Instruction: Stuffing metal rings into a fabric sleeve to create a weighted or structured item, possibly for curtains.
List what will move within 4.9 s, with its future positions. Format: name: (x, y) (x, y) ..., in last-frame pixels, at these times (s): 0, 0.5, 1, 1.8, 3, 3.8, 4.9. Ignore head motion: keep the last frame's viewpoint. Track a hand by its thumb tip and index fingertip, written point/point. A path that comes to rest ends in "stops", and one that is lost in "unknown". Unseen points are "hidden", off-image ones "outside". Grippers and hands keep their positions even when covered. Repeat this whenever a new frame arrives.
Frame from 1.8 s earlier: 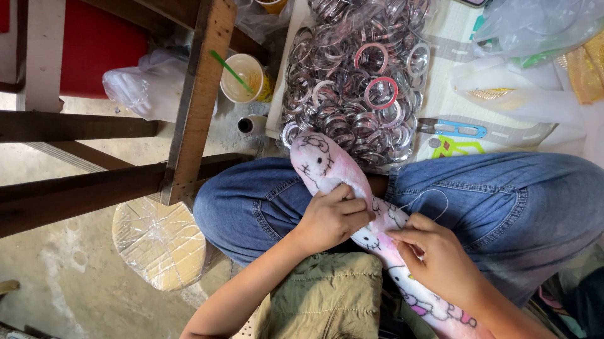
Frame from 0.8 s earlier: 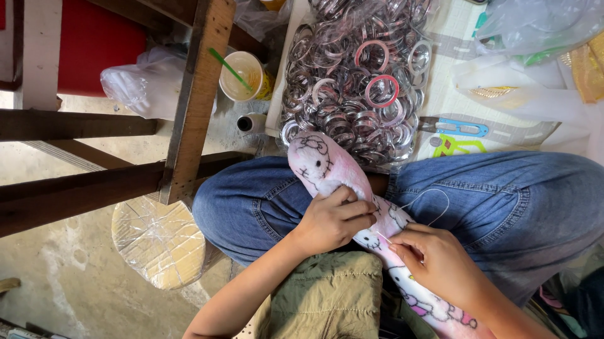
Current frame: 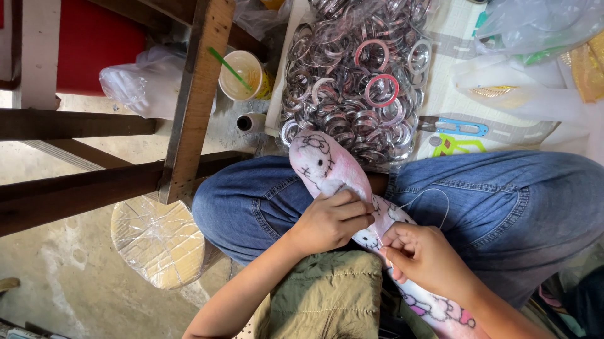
pink Hello Kitty stuffed fabric sleeve: (380, 229) (379, 232) (376, 234) (376, 232) (386, 237) (394, 239) (394, 238)
sewing needle with white thread: (380, 247) (373, 248) (370, 251) (368, 246) (443, 207) (481, 182) (386, 198)
left hand: (365, 217)/(371, 219) (366, 229)/(367, 223) (368, 231)/(355, 231) (364, 230)/(360, 236) (333, 234)/(361, 219) (359, 219)/(361, 220) (359, 218)/(362, 219)
right hand: (382, 251)/(384, 251) (376, 253)/(378, 253) (376, 257)/(380, 255) (374, 248)/(376, 244) (450, 209)/(448, 211) (487, 175)/(485, 172) (404, 188)/(390, 190)

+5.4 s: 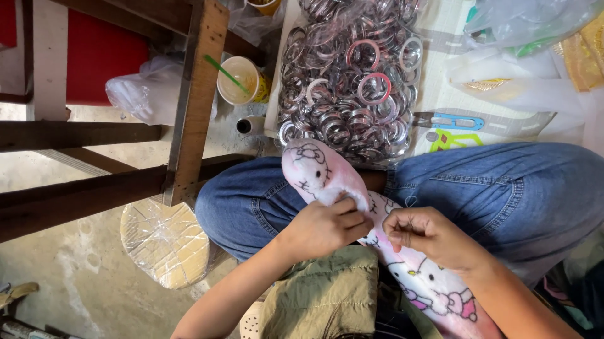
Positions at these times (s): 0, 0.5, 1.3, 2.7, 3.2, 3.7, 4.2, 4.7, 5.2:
sewing needle with white thread: (386, 227) (395, 229) (369, 243) (367, 233) (367, 239) (368, 241) (362, 233) (355, 227) (356, 208)
left hand: (360, 225)/(367, 221) (337, 231)/(359, 222) (342, 218)/(339, 226) (360, 224)/(355, 221) (349, 215)/(356, 228) (358, 224)/(365, 230) (356, 225)/(366, 228) (347, 223)/(353, 232) (331, 228)/(358, 225)
right hand: (389, 234)/(393, 240) (398, 234)/(399, 233) (372, 245)/(369, 250) (374, 235)/(369, 234) (379, 242)/(374, 241) (381, 244)/(379, 247) (367, 238)/(370, 241) (360, 235)/(360, 233) (363, 215)/(360, 218)

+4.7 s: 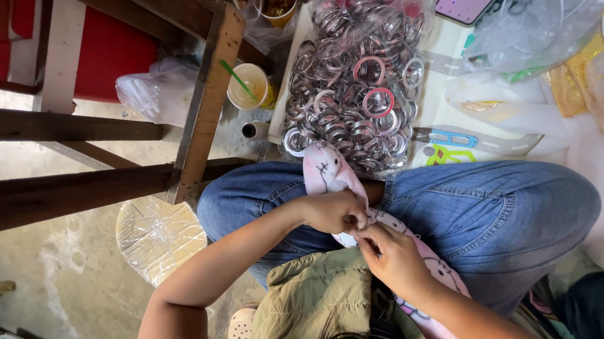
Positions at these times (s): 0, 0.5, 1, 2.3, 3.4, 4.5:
sewing needle with white thread: (357, 233) (362, 212) (459, 185) (377, 226) (370, 232) (370, 239)
left hand: (348, 228)/(353, 238) (333, 233)/(359, 231) (342, 221)/(341, 226) (362, 215)/(359, 219) (367, 218)/(358, 223) (363, 225)/(351, 229)
right hand: (361, 240)/(361, 239) (369, 219)/(365, 221) (478, 203)/(468, 189) (393, 232)/(380, 228) (376, 233)/(372, 231) (374, 244)/(370, 243)

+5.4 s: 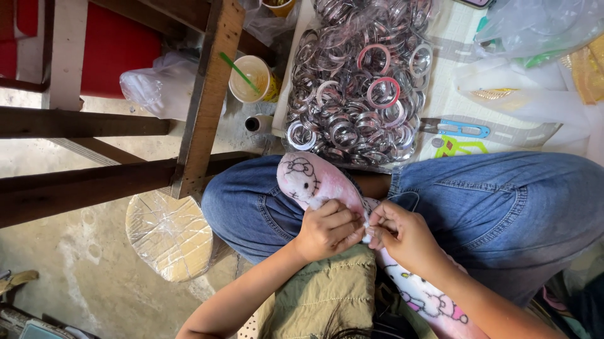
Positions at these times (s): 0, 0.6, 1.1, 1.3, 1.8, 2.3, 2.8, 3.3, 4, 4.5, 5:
sewing needle with white thread: (368, 225) (395, 212) (522, 140) (482, 165) (376, 237) (373, 241) (368, 237) (364, 238) (367, 241) (367, 242) (361, 239)
left hand: (365, 225)/(357, 229) (346, 238)/(350, 222) (342, 215)/(333, 219) (340, 215)/(336, 218) (344, 215)/(357, 220) (347, 216)/(346, 223) (351, 219)/(349, 224) (348, 223)/(356, 225) (352, 219)/(355, 231) (353, 221)/(360, 232) (346, 219)/(359, 230)
right hand: (371, 229)/(368, 224) (396, 205)/(393, 216) (538, 140)/(541, 141) (495, 171)/(486, 166) (387, 241)/(383, 246) (379, 245)/(378, 248) (374, 243)/(375, 246) (372, 241)/(368, 243) (375, 243)/(372, 243) (378, 246)/(374, 245) (370, 242)/(369, 241)

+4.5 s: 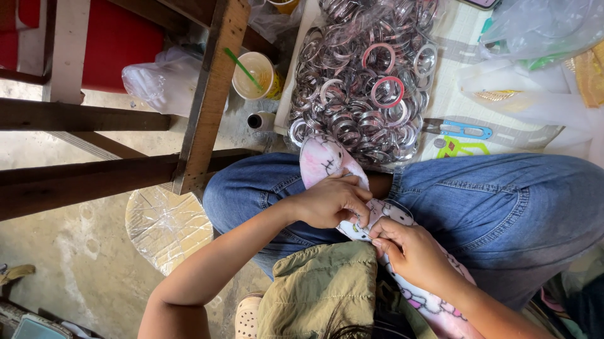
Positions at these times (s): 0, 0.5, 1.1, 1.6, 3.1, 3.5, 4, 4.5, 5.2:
sewing needle with white thread: (369, 239) (363, 236) (362, 235) (366, 239) (343, 213) (442, 161) (371, 211) (367, 217) (359, 234)
left hand: (355, 218)/(362, 229) (348, 216)/(360, 227) (349, 218)/(358, 230) (352, 221)/(360, 231) (334, 203)/(340, 210) (339, 204)/(333, 204) (346, 199)/(339, 203) (358, 206)/(369, 192) (362, 204)/(356, 206)
right hand: (380, 243)/(375, 242) (372, 239)/(370, 238) (376, 241)/(366, 237) (382, 244)/(368, 241) (352, 218)/(351, 216) (448, 174)/(451, 174) (380, 214)/(378, 199) (374, 217)/(371, 221) (357, 230)/(358, 234)

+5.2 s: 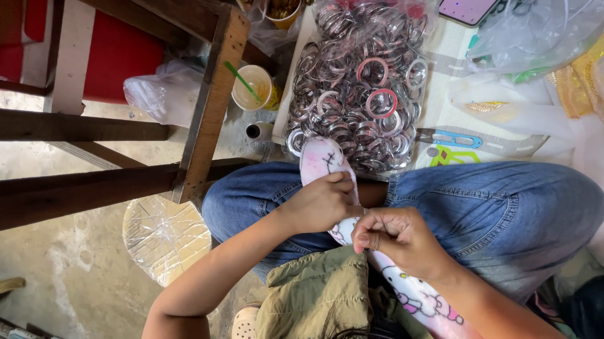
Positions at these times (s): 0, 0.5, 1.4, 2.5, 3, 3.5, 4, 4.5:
sewing needle with white thread: (356, 240) (352, 251) (404, 192) (368, 230) (365, 229) (364, 232) (361, 240) (359, 241)
left hand: (358, 212)/(352, 214) (355, 212)/(350, 216) (352, 228)/(351, 221) (358, 212)/(352, 215) (355, 213)/(346, 218) (354, 214)/(348, 217) (357, 215)/(348, 219) (356, 223)/(342, 226)
right hand: (353, 236)/(354, 240) (353, 245)/(356, 253) (427, 219)/(397, 189) (382, 237)/(369, 230) (380, 235)/(368, 231) (370, 236)/(367, 236) (365, 243)/(364, 243) (363, 244)/(363, 244)

